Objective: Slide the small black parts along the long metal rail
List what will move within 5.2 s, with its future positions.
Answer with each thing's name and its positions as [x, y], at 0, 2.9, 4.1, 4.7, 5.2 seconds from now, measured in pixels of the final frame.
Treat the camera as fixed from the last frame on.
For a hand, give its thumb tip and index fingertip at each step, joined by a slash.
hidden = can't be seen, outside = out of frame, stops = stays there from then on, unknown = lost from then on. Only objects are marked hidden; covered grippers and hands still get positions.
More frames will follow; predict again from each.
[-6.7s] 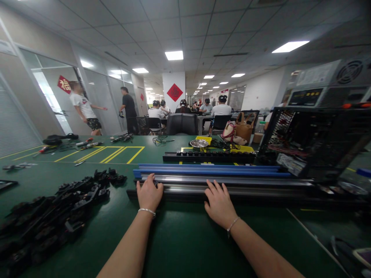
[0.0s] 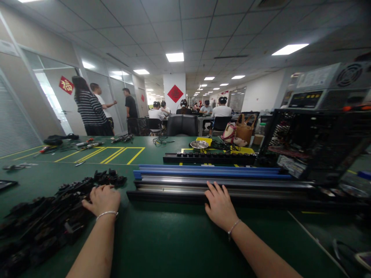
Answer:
small black plastic part: hidden [307, 194] [283, 190] [276, 190] [271, 189]
left hand: [113, 190]/[115, 187] [173, 190]/[173, 182] stops
right hand: [208, 203]/[205, 197] [297, 189]/[305, 193] [275, 188]/[280, 191] [269, 186]/[274, 191] [263, 186]/[269, 191]

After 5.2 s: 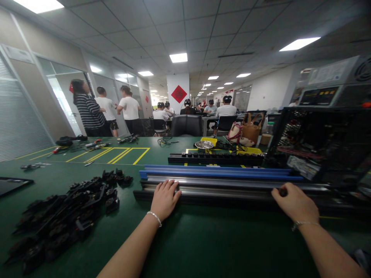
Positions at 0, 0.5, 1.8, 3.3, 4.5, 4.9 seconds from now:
small black plastic part: [282, 192] [271, 191] [252, 190] [242, 190] [235, 189] [235, 189]
right hand: [274, 188]/[280, 194] [264, 188]/[271, 193] [246, 188]/[252, 192] [236, 188]/[242, 192] [231, 187]/[235, 189] [231, 188]/[235, 191]

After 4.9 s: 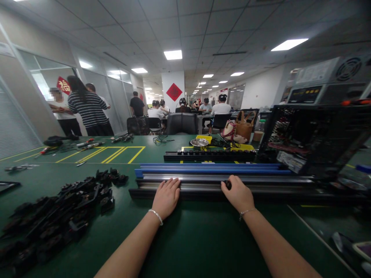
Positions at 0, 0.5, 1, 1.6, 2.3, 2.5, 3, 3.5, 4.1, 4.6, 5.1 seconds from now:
small black plastic part: [228, 184] [226, 185] [224, 185] [220, 185] [213, 184] [211, 184] [210, 185] [211, 185] [205, 185] [201, 185] [201, 185]
right hand: [224, 183]/[228, 185] [222, 184]/[225, 185] [222, 185]/[223, 185] [218, 185]/[218, 182] [215, 187]/[212, 179] [214, 187]/[211, 178] [213, 188]/[212, 184] [214, 189]/[213, 187] [210, 192]/[208, 186] [207, 195]/[204, 185] [207, 195]/[204, 185]

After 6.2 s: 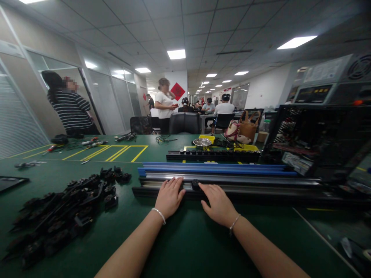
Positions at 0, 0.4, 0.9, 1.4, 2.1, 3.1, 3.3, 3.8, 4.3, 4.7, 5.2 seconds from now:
small black plastic part: [195, 185] [193, 184] [189, 185] [189, 183] [187, 184] [180, 183] [178, 183] [177, 183] [171, 182] [168, 182] [162, 182]
left hand: [184, 190]/[184, 178] [187, 196]/[189, 179] [187, 198]/[191, 180] [189, 199]/[195, 182] [190, 199]/[194, 185] [193, 195]/[186, 182] [192, 194]/[183, 182] [190, 193]/[182, 181] [186, 191]/[177, 180] [183, 190]/[174, 179] [177, 188]/[168, 179]
right hand: [204, 201]/[198, 185] [202, 203]/[197, 185] [199, 204]/[193, 185] [205, 198]/[201, 184] [206, 198]/[207, 191] [206, 198]/[207, 192] unknown

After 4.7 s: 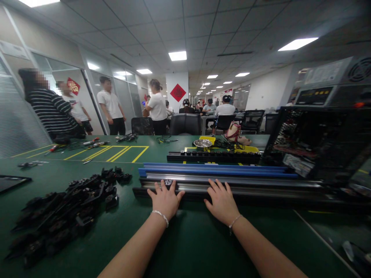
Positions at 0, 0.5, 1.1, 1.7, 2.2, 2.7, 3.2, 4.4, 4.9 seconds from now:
small black plastic part: [168, 183] [163, 183] [155, 182] [150, 182] [145, 181] [143, 181] [140, 181] hidden hidden
left hand: [183, 191]/[174, 180] [177, 188]/[168, 180] [170, 186]/[161, 179] [163, 185]/[156, 178] [159, 184]/[152, 179] [158, 183]/[153, 179] [153, 183]/[149, 180] unknown

